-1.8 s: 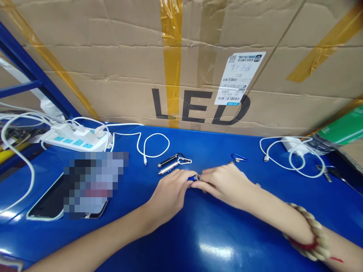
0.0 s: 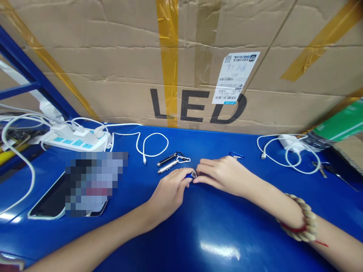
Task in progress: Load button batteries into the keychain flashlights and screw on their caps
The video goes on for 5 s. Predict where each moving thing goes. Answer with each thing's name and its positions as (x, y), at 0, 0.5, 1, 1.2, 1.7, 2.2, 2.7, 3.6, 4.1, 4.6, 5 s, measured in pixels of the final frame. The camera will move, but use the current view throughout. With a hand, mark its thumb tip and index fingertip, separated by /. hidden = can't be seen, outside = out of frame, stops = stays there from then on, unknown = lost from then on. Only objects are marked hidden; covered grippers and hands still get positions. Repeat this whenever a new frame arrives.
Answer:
blue keychain flashlight: (190, 175) (192, 178) (192, 178) (191, 176) (192, 178) (190, 180) (191, 183) (192, 181) (190, 179) (185, 176) (180, 174)
blue carabiner clip: (237, 156) (237, 156) (237, 156) (237, 156) (237, 156) (237, 156) (237, 156) (237, 156) (237, 156) (231, 155) (216, 160)
left hand: (188, 177)/(195, 177) (189, 179)/(194, 186) (189, 178)/(195, 181) (188, 177)/(195, 181) (189, 179)/(195, 183) (191, 181)/(194, 185) (193, 184)/(195, 186) (194, 183)/(200, 180) (192, 180)/(198, 177) (191, 174)/(194, 180) (188, 171)/(187, 178)
right hand: (193, 180)/(201, 175) (196, 182)/(204, 178) (196, 183)/(202, 175) (196, 178)/(200, 172) (197, 180)/(202, 174) (201, 177)/(199, 181) (200, 180)/(200, 182) (199, 183)/(204, 178) (243, 155)/(240, 151) (235, 157)/(236, 156) (221, 164)/(218, 162)

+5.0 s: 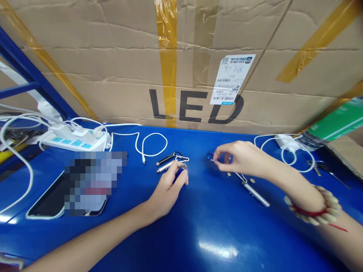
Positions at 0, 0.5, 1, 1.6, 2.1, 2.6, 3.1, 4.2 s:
blue carabiner clip: (213, 157) (191, 173) (190, 180) (191, 167) stops
left hand: (186, 170)/(185, 177) (185, 169)/(179, 174) (186, 173)/(180, 180) (186, 169)/(184, 177) (190, 174)/(191, 185) (189, 174)/(191, 185) (186, 172)/(187, 164) (178, 169)/(182, 164)
right hand: (219, 163)/(215, 161) (197, 177)/(188, 170) (191, 185)/(192, 182) (197, 172)/(193, 171) (198, 170)/(188, 163) (196, 171)/(186, 165) (196, 168)/(191, 162) (242, 187)/(249, 188)

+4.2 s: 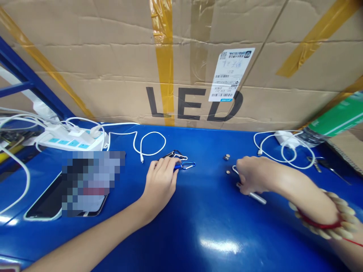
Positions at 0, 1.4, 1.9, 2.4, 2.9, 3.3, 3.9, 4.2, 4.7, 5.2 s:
blue keychain flashlight: (176, 167) (169, 169) stops
silver keychain flashlight: (255, 196) (196, 197) (184, 194) (181, 179) (183, 175) stops
button battery: (227, 172) (227, 172) (227, 172) hidden hidden hidden hidden hidden (201, 169) (188, 173)
left hand: (176, 168)/(180, 163) (205, 208)/(196, 182) (190, 176)/(190, 187) (192, 179)/(186, 180) (188, 176)/(186, 179) (189, 176)/(190, 179) (188, 174)/(189, 179) (189, 174)/(188, 178) (188, 175)/(188, 178) (189, 177)/(189, 179)
right hand: (242, 185)/(249, 186) (185, 178)/(199, 209) (175, 198)/(178, 217) (210, 176)/(207, 165) (215, 172)/(212, 169) (206, 175)/(205, 172) (204, 172)/(207, 169) (205, 174)/(209, 172) (200, 173)/(203, 171) (191, 176)/(189, 176)

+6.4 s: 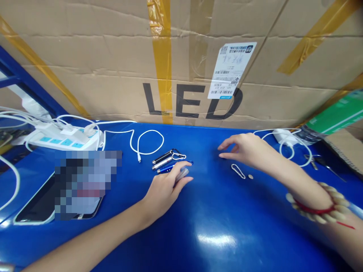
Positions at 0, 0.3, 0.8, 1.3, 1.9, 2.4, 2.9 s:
silver keychain flashlight: (182, 174) (182, 174) (182, 174) (185, 177) (182, 175) (184, 176) (189, 183)
button battery: hidden (224, 155) (224, 153) (191, 174) hidden hidden hidden
left hand: (189, 175)/(191, 166) (188, 175)/(190, 173) (189, 176)/(190, 171) (189, 178)/(191, 177) (189, 177)/(189, 177) (189, 177)/(188, 178) (194, 185)/(192, 187)
right hand: (220, 155)/(218, 151) (225, 159)/(222, 156) (227, 155)/(222, 153) (193, 177)/(189, 174) (190, 174)/(186, 173) (242, 172)/(234, 162) (237, 186)/(236, 184)

